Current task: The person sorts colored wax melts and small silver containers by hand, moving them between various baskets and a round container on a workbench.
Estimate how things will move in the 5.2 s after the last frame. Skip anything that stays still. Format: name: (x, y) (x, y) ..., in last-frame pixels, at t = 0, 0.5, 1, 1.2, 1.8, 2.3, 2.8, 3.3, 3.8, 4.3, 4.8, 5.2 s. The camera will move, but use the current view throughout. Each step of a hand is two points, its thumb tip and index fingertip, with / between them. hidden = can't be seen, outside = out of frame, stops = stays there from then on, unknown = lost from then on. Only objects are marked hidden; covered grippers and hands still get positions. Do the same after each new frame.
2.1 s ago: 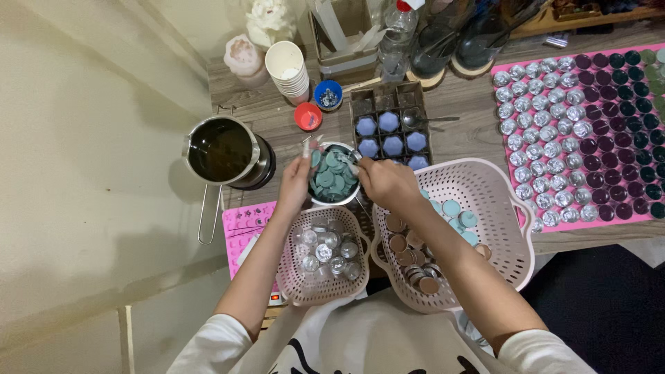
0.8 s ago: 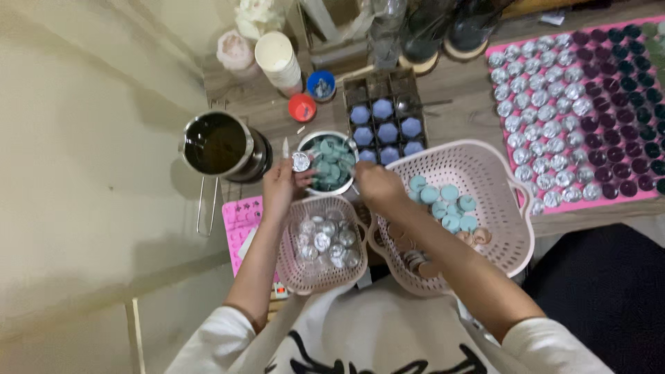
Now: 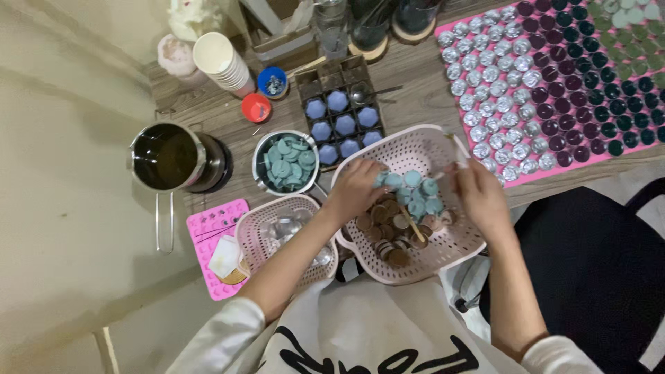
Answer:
small yellow-handled scraping tool: (459, 149) (480, 171) (455, 166) (440, 166) (405, 172) (293, 181) (288, 184) (290, 181) (292, 180) (296, 175) (296, 177) (295, 171)
silver tealight cup with teal wax: hidden (395, 180) (395, 180) (387, 179) (345, 166) (274, 168) (271, 171) (276, 171) (276, 172) (276, 169) stops
left hand: (380, 190)/(383, 169) (383, 179)/(385, 169) (370, 190)/(371, 175) (382, 189)/(378, 173) (340, 167)/(341, 157) (267, 165)/(282, 159) (268, 166)/(281, 160) (272, 165)/(283, 163) (275, 163)/(284, 161) (281, 163)/(286, 155) (273, 162)/(282, 160) (267, 159)/(275, 153)
right hand: (462, 167)/(452, 172) (488, 189)/(475, 194) (462, 177)/(450, 182) (447, 178)/(439, 182) (409, 184)/(403, 184) (298, 181)/(305, 188) (292, 183)/(299, 191) (295, 182)/(303, 190) (296, 178)/(301, 188) (304, 175)/(307, 183) (302, 177)/(305, 184) (300, 173)/(305, 177)

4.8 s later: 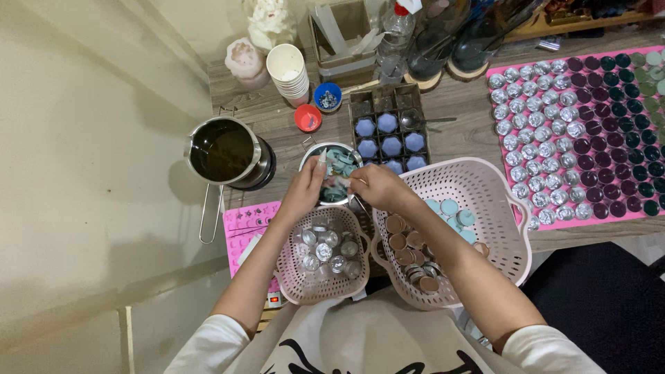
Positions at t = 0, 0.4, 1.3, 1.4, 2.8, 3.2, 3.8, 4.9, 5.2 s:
left hand: (322, 164)/(328, 162) (318, 159)/(323, 155) (319, 150)/(324, 158) (318, 149)/(322, 166) (320, 156)/(321, 167) (318, 154)/(321, 171) (317, 151)/(325, 170) (320, 151)/(324, 176) (320, 152)/(328, 171)
right hand: (351, 182)/(351, 189) (350, 178)/(352, 182) (362, 183)/(359, 175) (361, 185)/(358, 174) (346, 178)/(347, 184) (345, 180)/(346, 185) (346, 180)/(346, 185) (360, 185)/(355, 178) (355, 182)/(351, 176)

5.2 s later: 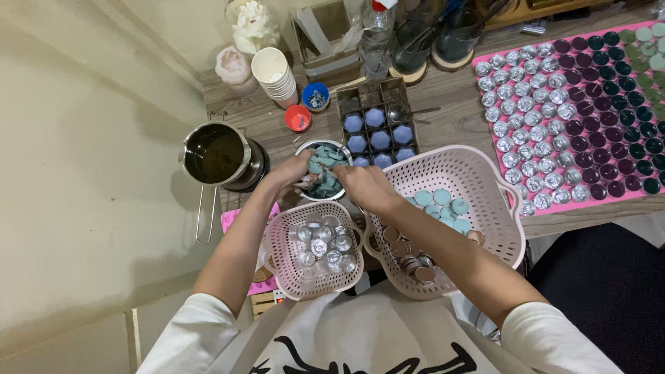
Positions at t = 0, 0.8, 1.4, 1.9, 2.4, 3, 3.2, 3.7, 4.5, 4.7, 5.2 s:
small yellow-handled scraping tool: (331, 171) (327, 172) (330, 170) (328, 175) (326, 176) (328, 186) (332, 185) (338, 186) (336, 184) (332, 185) (325, 178)
left hand: (311, 151)/(320, 169) (309, 153)/(321, 162) (307, 153)/(322, 163) (301, 150)/(310, 169) (304, 152)/(304, 164) (300, 153)/(310, 168) (300, 149)/(310, 162) (305, 153)/(312, 157) (310, 148)/(313, 156) (309, 147)/(315, 159) (308, 152)/(306, 169)
right hand: (345, 178)/(341, 172) (336, 177)/(339, 173) (336, 174)/(339, 175) (332, 179)/(339, 179) (333, 178)/(337, 186) (328, 183)/(329, 200) (328, 178)/(327, 195) (334, 178)/(334, 191) (331, 177)/(331, 194) (330, 181)/(331, 198) (333, 183)/(336, 188)

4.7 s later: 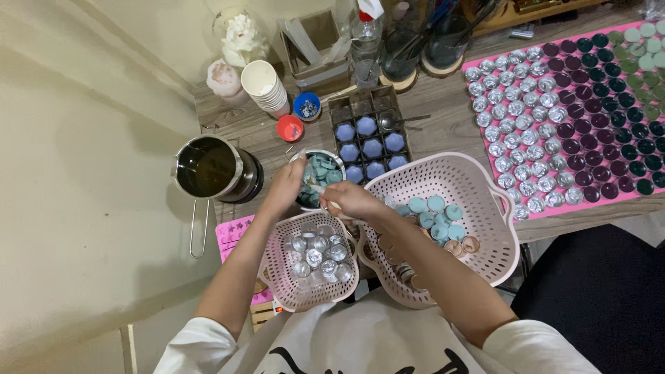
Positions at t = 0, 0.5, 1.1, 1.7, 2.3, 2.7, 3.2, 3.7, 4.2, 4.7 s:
small yellow-handled scraping tool: (324, 195) (317, 189) (322, 187) (320, 186) (314, 180) (315, 185) (310, 188) (320, 195) (323, 195) (324, 201)
left hand: (300, 158)/(307, 169) (301, 163)/(299, 180) (302, 161)/(302, 177) (294, 160)/(302, 167) (289, 154)/(308, 159) (295, 155)/(312, 157) (291, 157)/(309, 158) (289, 159)/(307, 161) stops
right hand: (322, 192)/(324, 209) (326, 194)/(329, 198) (337, 197)/(333, 188) (327, 190)/(329, 202) (329, 196)/(326, 186) (323, 196)/(326, 196) (315, 190)/(316, 207) stops

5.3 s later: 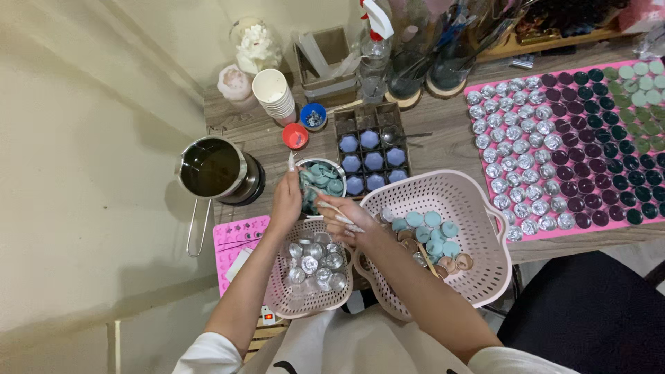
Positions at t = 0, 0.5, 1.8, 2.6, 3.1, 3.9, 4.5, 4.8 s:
small yellow-handled scraping tool: (327, 205) (337, 185) hidden hidden (360, 191) (493, 211) (478, 209) (420, 202)
silver tealight cup with teal wax: (304, 184) (296, 180) (299, 179) (293, 181) (310, 232) hidden hidden hidden
silver tealight cup with teal wax: hidden hidden hidden hidden hidden (418, 210) (415, 199) (363, 187)
left hand: (291, 169)/(305, 175) (285, 169)/(298, 176) (293, 164)/(296, 178) (279, 169)/(301, 172) (301, 224)/(301, 225) (419, 216)/(414, 200) (410, 203)/(404, 188) (351, 190)/(359, 187)
right hand: (324, 195)/(322, 205) (339, 192)/(333, 198) (328, 194)/(326, 189) (343, 201)/(343, 197) (365, 199)/(367, 190) (497, 228)/(502, 214) (483, 223)/(482, 211) (431, 216)/(424, 206)

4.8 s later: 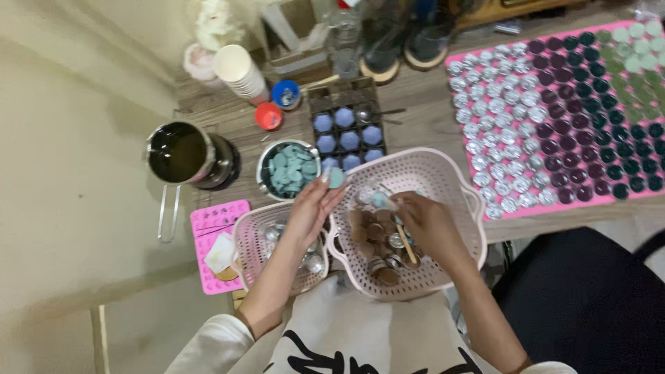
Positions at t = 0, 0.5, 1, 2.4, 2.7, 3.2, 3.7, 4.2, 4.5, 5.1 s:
small yellow-handled scraping tool: (390, 195) (287, 194) (280, 196) hidden hidden (290, 209) (295, 188) (305, 180) (303, 182) (304, 174)
silver tealight cup with teal wax: (336, 178) (274, 178) (270, 179) (279, 177) (280, 173) (278, 179) (282, 183) (251, 181) (254, 179) (263, 177)
left hand: (322, 181)/(333, 177) (258, 176)/(270, 170) (258, 174)/(271, 169) (267, 159)/(280, 156) (270, 162)/(281, 161) (275, 172)/(283, 167) (279, 180)/(289, 168) (237, 172)/(255, 165) (271, 183)/(268, 162) (286, 184)/(276, 164)
right hand: (400, 210)/(395, 198) (295, 200)/(298, 212) (286, 199)/(287, 217) (288, 188)/(286, 203) (289, 190)/(287, 204) (296, 191)/(298, 207) (299, 191)/(308, 199) (306, 183)/(316, 191) (307, 183)/(312, 185) (303, 177)/(312, 183)

